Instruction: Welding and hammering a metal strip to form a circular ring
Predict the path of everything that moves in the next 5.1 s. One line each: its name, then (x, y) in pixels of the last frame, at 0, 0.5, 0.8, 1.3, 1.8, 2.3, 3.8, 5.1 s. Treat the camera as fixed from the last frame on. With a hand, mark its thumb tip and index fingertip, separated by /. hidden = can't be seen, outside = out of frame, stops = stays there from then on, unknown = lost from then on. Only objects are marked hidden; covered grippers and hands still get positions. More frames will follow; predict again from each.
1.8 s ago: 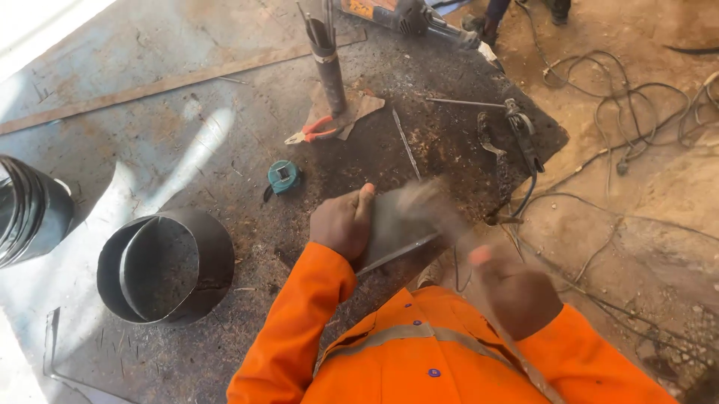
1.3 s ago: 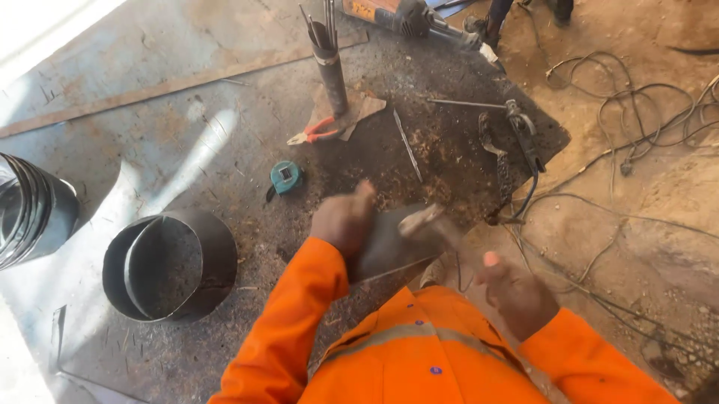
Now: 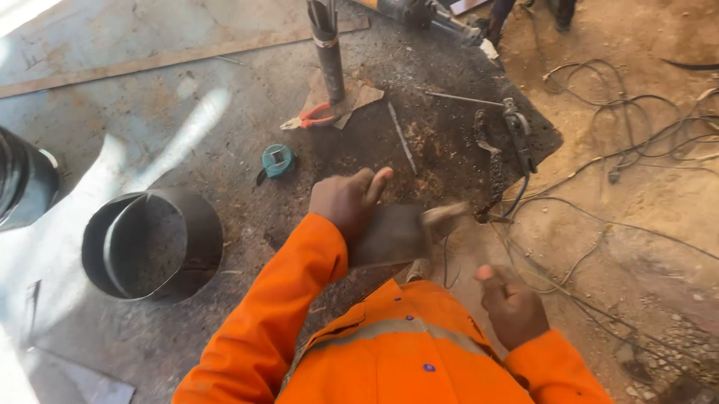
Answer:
welded steel ring: (385, 236) (394, 230) (364, 183) (364, 187) (352, 187) (368, 197) (383, 198) (399, 213)
hammer: (472, 245) (489, 261) (486, 264) (471, 259) (476, 266) (472, 259) (530, 169) (652, 135)
left hand: (386, 173)/(360, 192) (381, 201)/(351, 232) (373, 245)/(357, 247) (361, 231)/(340, 242) (317, 218)/(298, 222) (328, 227)/(306, 211) (362, 257)/(335, 196) (368, 251)/(349, 189)
right hand: (505, 264)/(491, 288) (500, 286)/(488, 297) (496, 287)/(482, 299) (480, 282)/(470, 295) (481, 282)/(472, 297) (477, 279)/(467, 291) (539, 225)/(539, 246) (680, 215)/(635, 203)

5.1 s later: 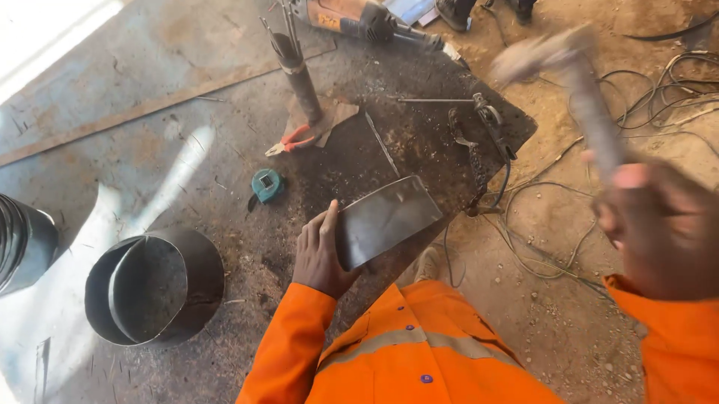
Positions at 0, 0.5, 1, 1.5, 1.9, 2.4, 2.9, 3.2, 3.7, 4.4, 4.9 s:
welded steel ring: (385, 221) (391, 214) (382, 208) (393, 202) (368, 206) (370, 233) (374, 233) (364, 248) (369, 238) (369, 238) (369, 247)
hammer: (591, 112) (474, 195) (680, 211) (578, 141) (485, 200) (602, 54) (570, 68) (460, 203) (626, 91) (438, 220) (441, 225)
left hand: (361, 263)/(333, 205) (376, 254)/(334, 196) (382, 246)/(343, 187) (402, 232)/(381, 163) (346, 236)/(317, 183) (361, 285)/(313, 262) (363, 285)/(317, 265) (362, 291)/(310, 279) (373, 286)/(317, 279) (364, 284)/(315, 275) (373, 302)/(298, 271)
right hand: (628, 179)/(593, 177) (506, 233)/(497, 219) (624, 236)/(583, 241) (583, 187)/(555, 188) (521, 221)/(517, 248) (613, 121)/(590, 125) (609, 129)/(552, 132) (497, 211)/(480, 204) (638, 167)/(566, 144) (472, 247)/(463, 240) (478, 245)/(487, 270)

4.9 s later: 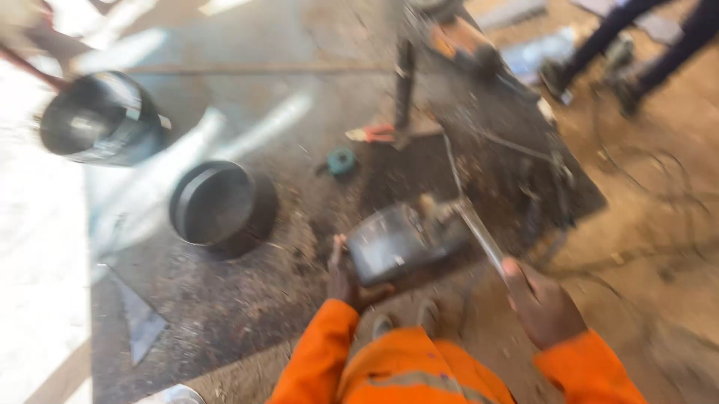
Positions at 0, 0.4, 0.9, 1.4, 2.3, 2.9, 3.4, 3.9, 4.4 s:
welded steel ring: (407, 241) (408, 236) (411, 240) (412, 243) (381, 238) (370, 228) (374, 222) (368, 193) (390, 180)
hammer: (483, 238) (539, 209) (565, 223) (659, 195) (501, 343) (505, 342) (524, 262) (430, 171) (524, 103)
left hand: (391, 289)/(338, 237) (376, 278)/(347, 237) (385, 284)/(349, 246) (389, 287)/(353, 247) (372, 289)/(364, 288) (412, 290)/(399, 271) (375, 215)/(362, 242) (347, 139)/(349, 165) (393, 110)/(387, 114)
right hand: (511, 265)/(510, 294) (533, 247)/(506, 242) (555, 265)/(530, 251) (644, 257)/(593, 238) (504, 363)/(499, 379) (500, 355)/(520, 363) (541, 299)/(535, 315) (453, 197)/(444, 188) (536, 153)/(508, 142)

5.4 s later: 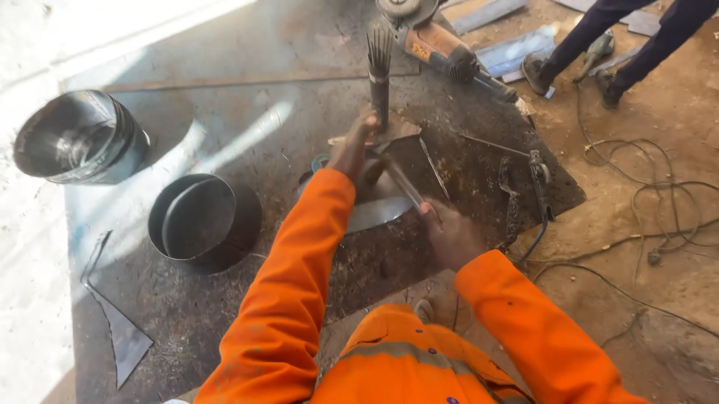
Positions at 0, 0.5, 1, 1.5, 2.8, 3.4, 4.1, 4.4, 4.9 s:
welded steel ring: (368, 196) (341, 206) (377, 243) (376, 247) (378, 223) (380, 228) (366, 213) (370, 213) (385, 224)
hammer: (404, 185) (456, 273) (490, 326) (474, 319) (477, 246) (474, 313) (487, 251) (592, 151) (494, 193)
left hand: (376, 118)/(374, 113) (332, 174)/(321, 200) (384, 289)/(373, 288) (362, 282)/(366, 312) (335, 256)/(336, 265) (343, 260)/(348, 275) (338, 259)/(338, 267) (336, 257)/(333, 268) (346, 264)/(343, 270)
right hand: (435, 197)/(430, 194) (472, 296)/(480, 327) (494, 341)/(506, 346) (479, 338)/(492, 335) (490, 276)/(491, 265) (479, 337)/(489, 328) (503, 282)/(506, 261) (580, 178)/(580, 118) (497, 225)/(500, 214)

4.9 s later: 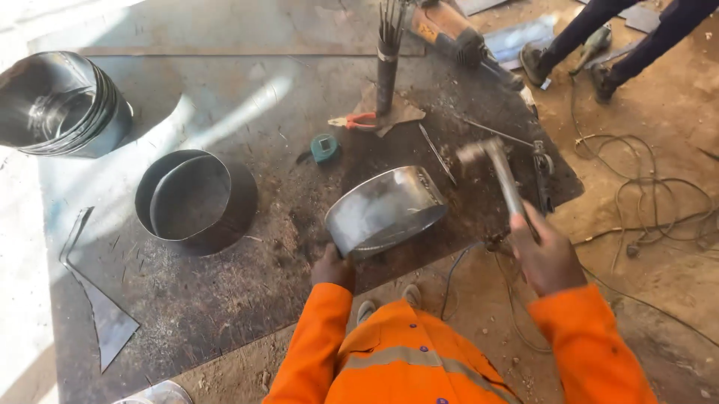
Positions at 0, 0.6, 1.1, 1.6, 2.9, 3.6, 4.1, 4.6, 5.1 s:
welded steel ring: (385, 211) (403, 226) (363, 210) (361, 204) (387, 195) (399, 193) (391, 200) (370, 203) (364, 214)
hammer: (507, 185) (492, 341) (489, 334) (486, 329) (445, 210) (489, 183) (466, 211) (493, 315) (483, 309)
left hand: (344, 251)/(340, 257) (367, 258)/(370, 265) (363, 253)/(365, 266) (346, 258)/(342, 264) (378, 122)/(374, 126) (413, 129)/(408, 128) (399, 150)/(380, 169) (389, 255)/(376, 255) (375, 264)/(354, 283)
right hand: (510, 218)/(510, 206) (488, 354)/(501, 355) (486, 349)/(497, 345) (482, 345)/(499, 343) (459, 242)/(459, 223) (514, 217)/(510, 199) (478, 246)/(474, 229) (496, 336)/(503, 330) (485, 329)/(493, 320)

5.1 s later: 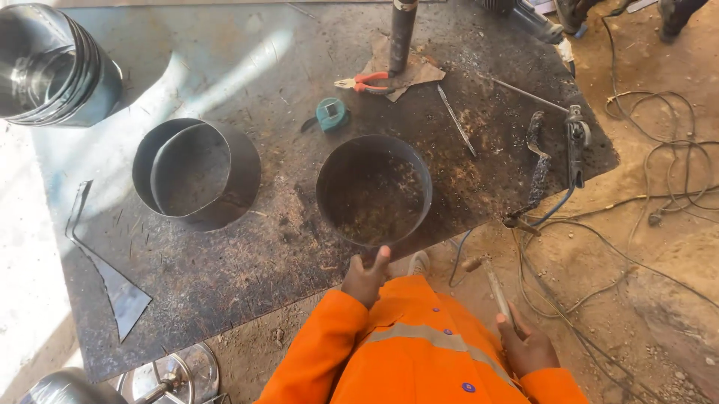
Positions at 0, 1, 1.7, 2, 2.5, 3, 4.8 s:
welded steel ring: (374, 191) (406, 192) (405, 186) (405, 190) (430, 187) (423, 191) hidden
hammer: (499, 292) (563, 222) (520, 233) (530, 225) (546, 210) (544, 259) hidden
left hand: (386, 249)/(364, 264) (353, 235)/(348, 230) (363, 212)/(354, 215) (380, 208)/(378, 213) (412, 224)/(406, 221) (379, 232)/(373, 227) unknown
right hand: (501, 314)/(509, 302) (578, 272)/(584, 242) (531, 272)/(536, 248) unknown

